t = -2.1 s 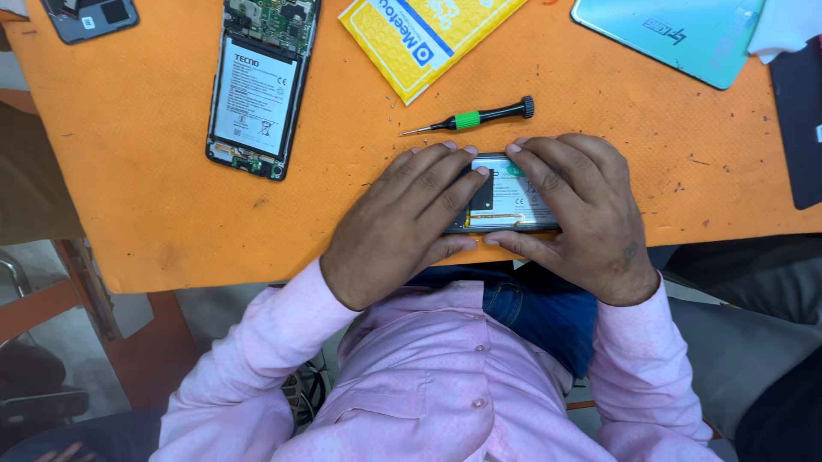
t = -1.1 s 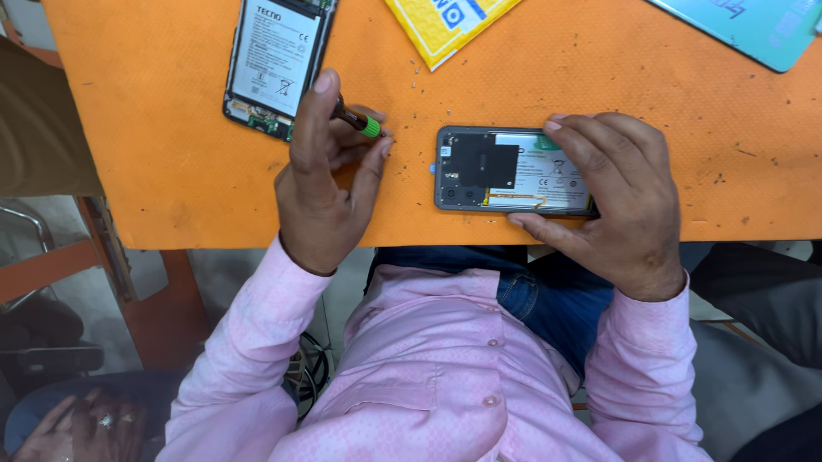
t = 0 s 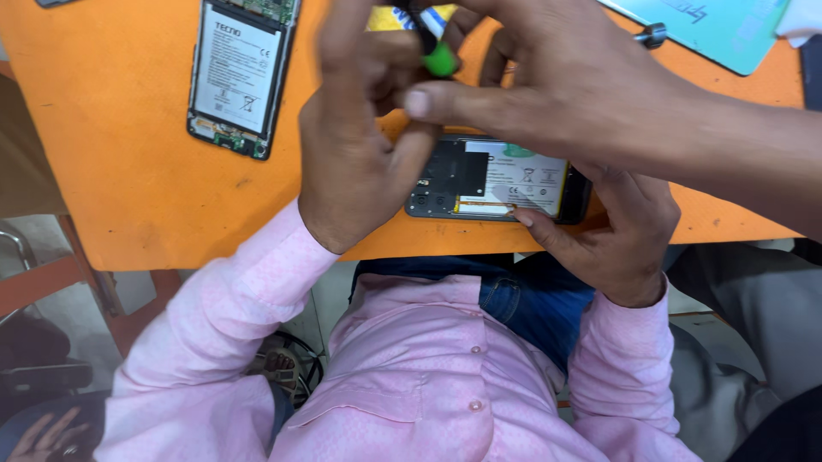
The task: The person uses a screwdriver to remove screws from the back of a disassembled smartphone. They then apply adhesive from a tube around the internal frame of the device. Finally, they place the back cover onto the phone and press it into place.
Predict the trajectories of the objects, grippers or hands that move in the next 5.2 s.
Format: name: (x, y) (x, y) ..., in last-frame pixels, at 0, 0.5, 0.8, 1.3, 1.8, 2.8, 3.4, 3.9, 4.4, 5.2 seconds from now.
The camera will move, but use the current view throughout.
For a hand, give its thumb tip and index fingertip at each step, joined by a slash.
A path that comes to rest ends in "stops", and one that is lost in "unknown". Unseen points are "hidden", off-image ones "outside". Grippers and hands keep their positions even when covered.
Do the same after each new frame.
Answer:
grey metal precision screwdriver: (642, 38) (642, 38) (539, 52) (362, 74) (305, 59) (598, 116) (602, 128) (619, 142) (658, 181) (649, 168)
left hand: (427, 101)/(366, 12) (588, 64)/(597, 18) unknown
right hand: (519, 204)/(568, 142) (639, 170)/(665, 143) (673, 176)/(705, 148) (663, 165)/(685, 147) (631, 164)/(639, 142) (567, 236)/(644, 119) (563, 230)/(632, 125) (564, 231)/(637, 125) (567, 216)/(614, 134) (563, 219)/(609, 136)

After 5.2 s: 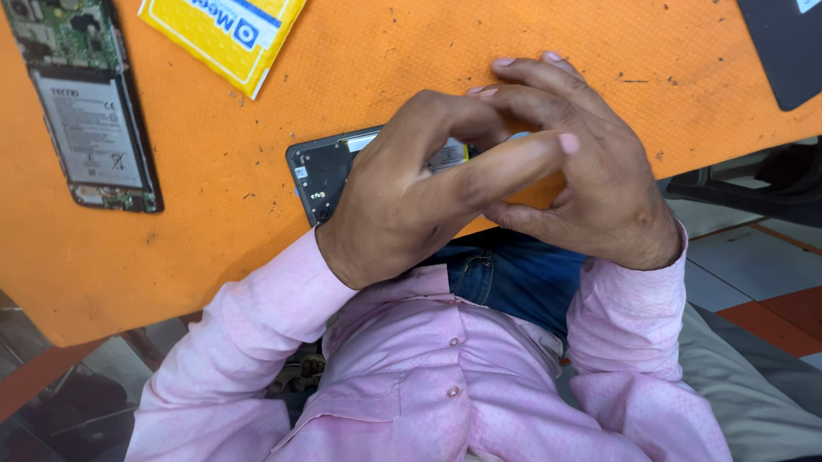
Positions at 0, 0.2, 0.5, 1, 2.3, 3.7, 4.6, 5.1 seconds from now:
grey metal precision screwdriver: (511, 139) (513, 140) (516, 143) (515, 129) (521, 183) (408, 144) (426, 140) (427, 140)
left hand: (508, 201)/(562, 152) (515, 208)/(551, 146) (514, 202)/(557, 170) (506, 194)/(557, 153) (491, 204)/(550, 196) (460, 184)/(365, 58) (471, 173)/(394, 66) (470, 172)/(395, 70)
right hand: (475, 204)/(483, 99) (481, 194)/(491, 99) (478, 205)/(482, 102) (476, 207)/(488, 97) (464, 175)/(483, 70) (472, 204)/(474, 83) (468, 204)/(478, 82) (471, 205)/(483, 82)

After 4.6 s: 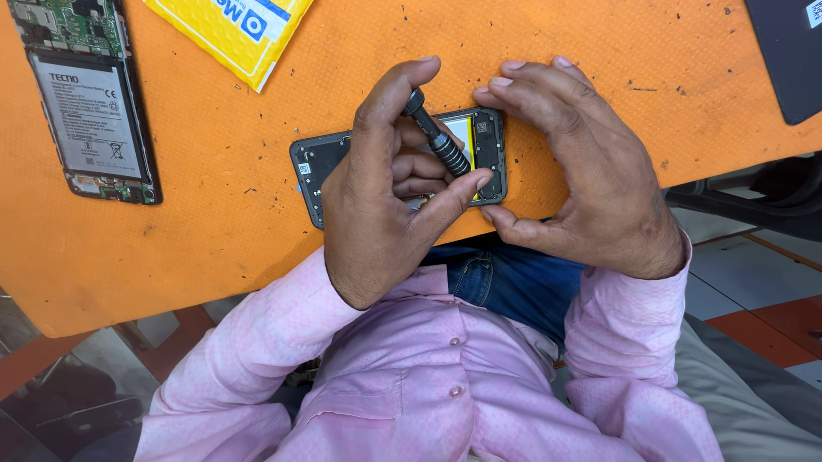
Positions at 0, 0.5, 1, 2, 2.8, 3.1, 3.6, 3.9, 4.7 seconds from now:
grey metal precision screwdriver: (442, 144) (443, 143) (452, 154) hidden (506, 212) (508, 203) (505, 205) (511, 220) (382, 141)
left hand: (484, 179)/(415, 68) (483, 178)/(416, 72) (491, 187)/(435, 79) (507, 245)/(553, 232) (516, 246)/(576, 234) (516, 239)/(581, 221) (519, 242)/(577, 222) (516, 254)/(572, 246) (391, 164)/(346, 110)
right hand: (479, 210)/(498, 88) (482, 211)/(503, 88) (483, 209)/(504, 88) (488, 198)/(508, 90) (495, 194)/(508, 93) (488, 197)/(510, 87) (486, 188)/(503, 82) (499, 192)/(513, 85) (492, 198)/(503, 68)

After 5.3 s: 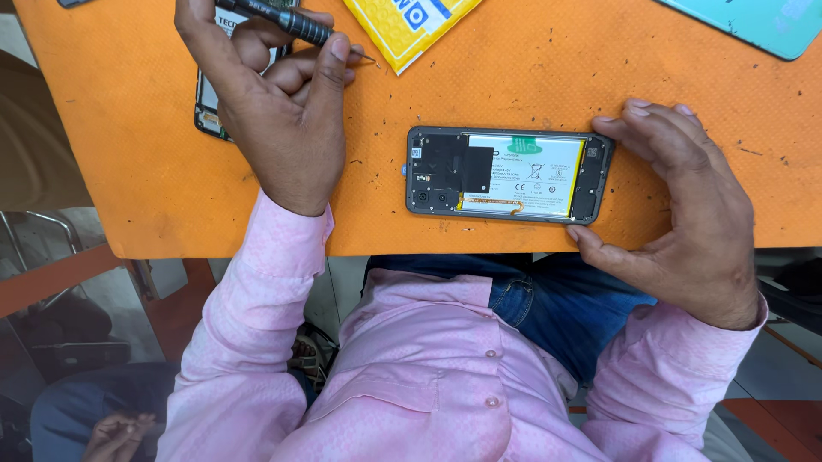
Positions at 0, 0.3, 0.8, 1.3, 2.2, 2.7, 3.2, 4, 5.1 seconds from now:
grey metal precision screwdriver: (298, 24) (295, 37) (352, 114) (546, 192) (579, 242) hidden hidden (626, 225) (347, 107)
left hand: (331, 52)/outside (333, 78)/(217, 15) (399, 132)/(282, 62) (567, 220)/(542, 160) (592, 252)/(622, 234) (629, 268)/(668, 241) (632, 257)/(677, 229) (626, 250)/(668, 230) (388, 102)/(321, 72)
right hand: (571, 226)/(630, 117) (572, 227)/(630, 116) (570, 226)/(629, 115) (573, 232)/(636, 125) (571, 223)/(641, 125) (591, 200)/(631, 126) (588, 204)/(632, 128) (588, 204)/(633, 125) (580, 224)/(640, 117)

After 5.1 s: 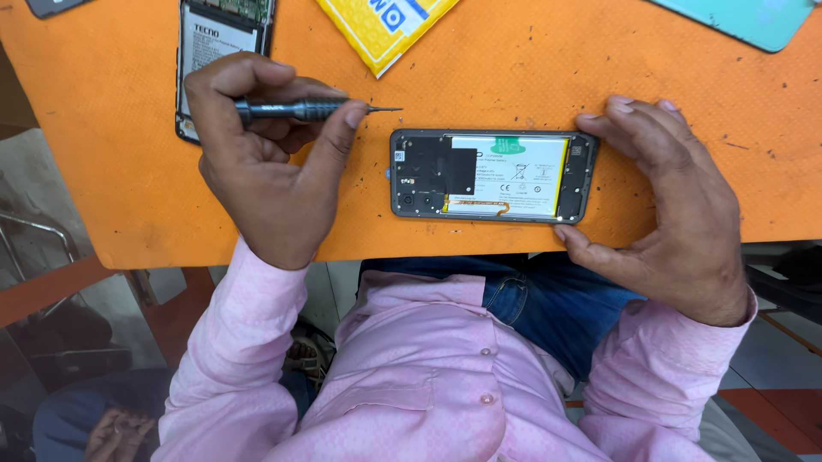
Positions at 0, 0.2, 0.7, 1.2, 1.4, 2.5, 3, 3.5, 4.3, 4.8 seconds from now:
grey metal precision screwdriver: (311, 110) (302, 110) (319, 108) (487, 151) (509, 162) (535, 180) hidden hidden hidden hidden
left hand: (355, 103)/(281, 74) (339, 101)/(271, 74) (358, 106)/(294, 74) (528, 162)/(481, 113) (547, 178)/(508, 131) (563, 192)/(553, 150) (609, 223)/(642, 195) (615, 221)/(647, 190) (595, 221)/(644, 163) (603, 210)/(655, 165)
right hand: (562, 223)/(615, 112) (560, 221)/(615, 108) (557, 223)/(611, 112) (557, 232)/(633, 105) (556, 224)/(629, 104) (558, 221)/(630, 105) (569, 202)/(622, 108) (549, 228)/(622, 113) (547, 236)/(618, 121) (551, 234)/(613, 115)

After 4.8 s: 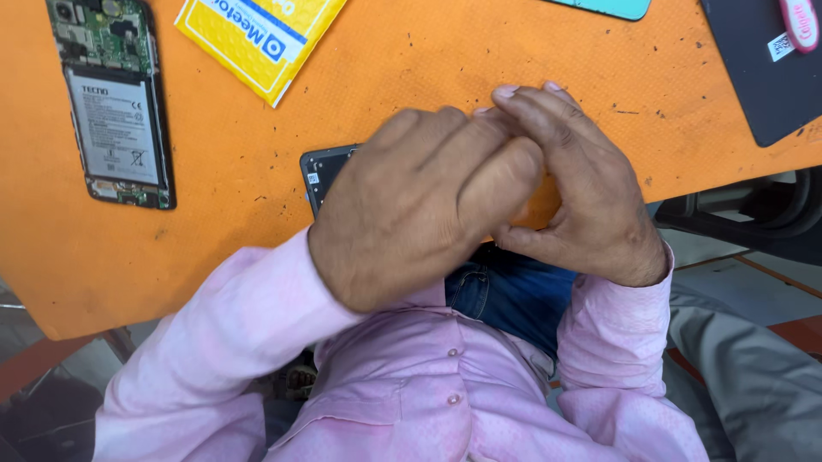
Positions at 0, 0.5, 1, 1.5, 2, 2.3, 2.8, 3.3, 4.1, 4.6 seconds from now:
grey metal precision screwdriver: hidden (503, 206) (287, 136) (259, 142) (252, 145) stops
open smartphone with green battery tab: (329, 169) (329, 169) (329, 169) (329, 169) (388, 208) (383, 206) (393, 210) (401, 207) (390, 222) (388, 223)
left hand: (506, 202)/(538, 151) (516, 232)/(536, 205) (307, 152)/(261, 152) (277, 178)/(251, 174) (340, 214)/(281, 176) (340, 215)/(273, 176) (314, 198)/(252, 178) (312, 194)/(252, 173) (305, 191)/(252, 169) (302, 196)/(251, 178)
right hand: (486, 224)/(508, 97) (481, 199)/(506, 95) (477, 234)/(506, 106) (454, 243)/(441, 110) (449, 234)/(438, 148) (452, 238)/(431, 139) (450, 236)/(436, 139) (452, 234)/(445, 141) (439, 251)/(424, 157) (434, 209)/(438, 179)

